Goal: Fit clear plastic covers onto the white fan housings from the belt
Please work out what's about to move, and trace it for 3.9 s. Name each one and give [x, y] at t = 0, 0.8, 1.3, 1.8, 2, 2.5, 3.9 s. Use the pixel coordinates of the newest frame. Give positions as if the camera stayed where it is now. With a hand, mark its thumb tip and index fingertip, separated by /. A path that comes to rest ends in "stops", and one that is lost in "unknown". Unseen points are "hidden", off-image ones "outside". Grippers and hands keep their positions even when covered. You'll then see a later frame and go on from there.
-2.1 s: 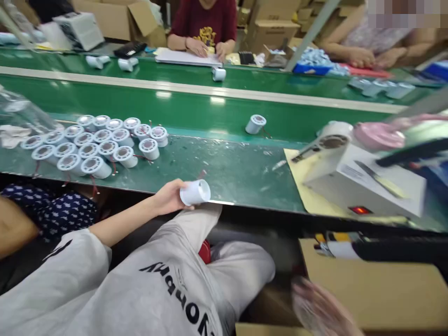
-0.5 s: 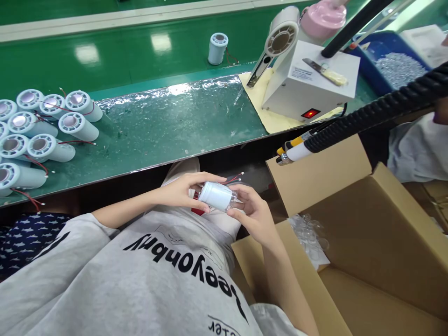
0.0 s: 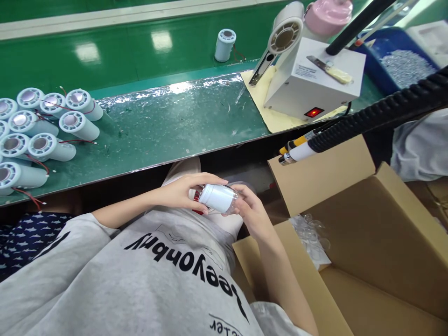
white fan housing: [218, 198] [219, 199] [218, 201] [218, 199] [217, 199] [217, 201] [216, 210]
clear plastic cover: [228, 201] [227, 201] [227, 203] [226, 203] [230, 204] [238, 211] [219, 211]
left hand: [210, 216]/[230, 186] [212, 216]/[232, 186] [213, 217]/[231, 191] [215, 217]/[230, 184] [211, 219]/[229, 184] [209, 217]/[220, 214] [206, 221]/[229, 191]
right hand: [232, 197]/[227, 191] [240, 184]/[223, 195] [236, 184]/[214, 201] [219, 216]/[230, 194] [224, 214]/[235, 202] [226, 222]/[241, 205] [219, 224]/[222, 200]

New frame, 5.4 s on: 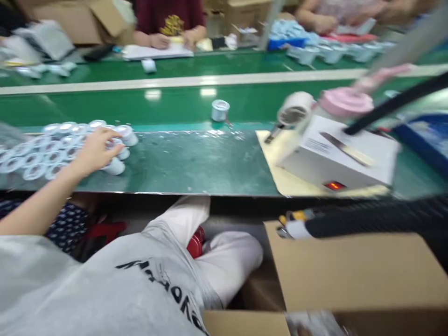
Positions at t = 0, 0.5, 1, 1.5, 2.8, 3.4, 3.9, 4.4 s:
white fan housing: [114, 165] [105, 166] [154, 202] [191, 231] [197, 243] stops
clear plastic cover: hidden hidden [224, 283] [210, 242] [211, 255] [206, 253] [201, 253] [201, 250]
left hand: [126, 140]/[121, 139] [122, 170]/[111, 165] [163, 186]/[165, 202] [198, 236]/[205, 235] [183, 258]/[213, 235] [182, 258]/[211, 238] [179, 261]/[208, 242] [184, 259]/[210, 232]

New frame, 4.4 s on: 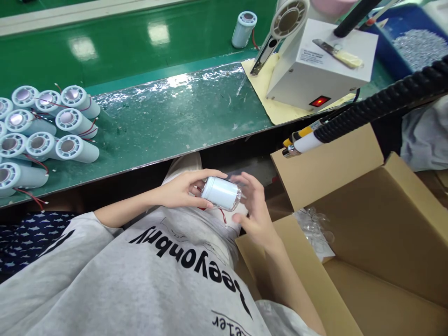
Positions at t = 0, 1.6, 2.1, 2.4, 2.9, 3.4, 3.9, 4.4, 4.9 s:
white fan housing: [221, 193] [181, 35] stops
white fan housing: [77, 148] hidden [69, 153] [90, 152] [201, 189] [212, 187] [218, 189] [217, 196] [218, 196]
clear plastic cover: [227, 195] [182, 38] stops
clear plastic cover: hidden hidden hidden hidden [227, 174] [228, 191] [235, 195] [235, 200] [230, 198]
left hand: [214, 209]/[228, 179] [176, 55]/[157, 28] [93, 146]/[66, 153] [113, 152]/[97, 144] [213, 183]/[212, 184] [212, 207]/[224, 180] [213, 205]/[228, 176] [210, 216]/[232, 182] [210, 215]/[232, 184]

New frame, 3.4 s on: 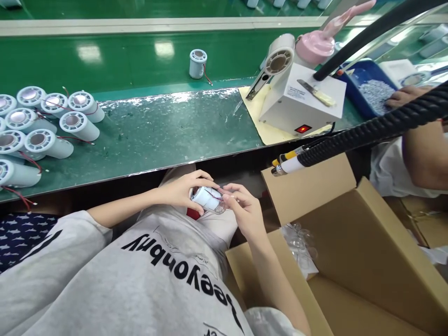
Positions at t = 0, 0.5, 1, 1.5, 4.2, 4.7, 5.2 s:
white fan housing: [207, 198] [213, 200] [212, 207] [213, 207] [177, 61] stops
white fan housing: [79, 126] [79, 126] [79, 126] [79, 126] hidden [73, 127] [162, 166]
clear plastic cover: [223, 203] [228, 207] [229, 212] [224, 210] [178, 64] stops
left hand: [207, 217]/[219, 192] [208, 215]/[223, 188] [204, 225]/[227, 194] [205, 225]/[227, 196] [167, 69]/[154, 55] [100, 133]/[70, 122] [170, 143]/[176, 160]
right hand: [221, 193]/[224, 208] [215, 217]/[219, 200] [218, 220]/[223, 200] [228, 209]/[223, 200] unknown

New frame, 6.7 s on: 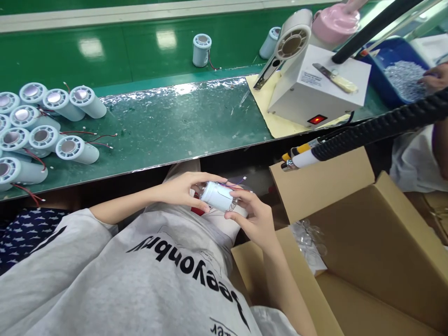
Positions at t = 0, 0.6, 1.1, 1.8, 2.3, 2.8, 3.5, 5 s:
white fan housing: [218, 196] [219, 200] [219, 201] [219, 203] [225, 193] [267, 174] [248, 185] [238, 204]
clear plastic cover: [236, 202] [234, 204] [230, 206] [227, 206] [229, 195] [270, 179] [264, 200] [266, 219]
left hand: [212, 213]/[228, 182] [209, 214]/[232, 188] [208, 216]/[232, 190] [210, 217]/[232, 194] [218, 205]/[232, 175] [277, 177]/[274, 167] [247, 191]/[254, 189] [228, 211]/[236, 193]
right hand: [222, 213]/[225, 195] [230, 209]/[230, 194] [239, 196]/[229, 198] [230, 183]/[213, 209] [223, 211]/[233, 191] [262, 188]/[271, 181] [269, 204]/[265, 186] [265, 228]/[266, 205]

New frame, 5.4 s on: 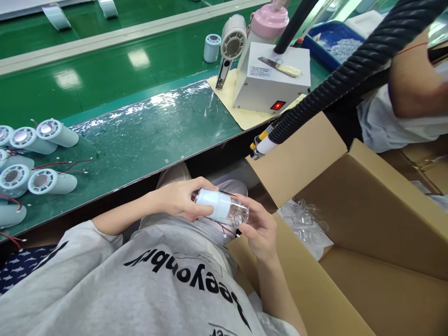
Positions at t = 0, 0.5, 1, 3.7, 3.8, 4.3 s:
white fan housing: [214, 204] [219, 204] [216, 208] [158, 63] stops
white fan housing: [53, 182] [53, 182] [53, 182] [156, 184] [169, 188] [187, 190]
clear plastic cover: [237, 211] [225, 205] [218, 209] [157, 65] stops
clear plastic cover: hidden hidden hidden hidden [279, 211] [212, 195]
left hand: [210, 213]/[213, 193] [207, 224]/[223, 187] [199, 223]/[221, 189] [171, 168]/[176, 177] [185, 173]/[188, 182] [200, 195]/[203, 185]
right hand: [237, 222]/[238, 199] [231, 218]/[228, 194] [225, 224]/[222, 198] unknown

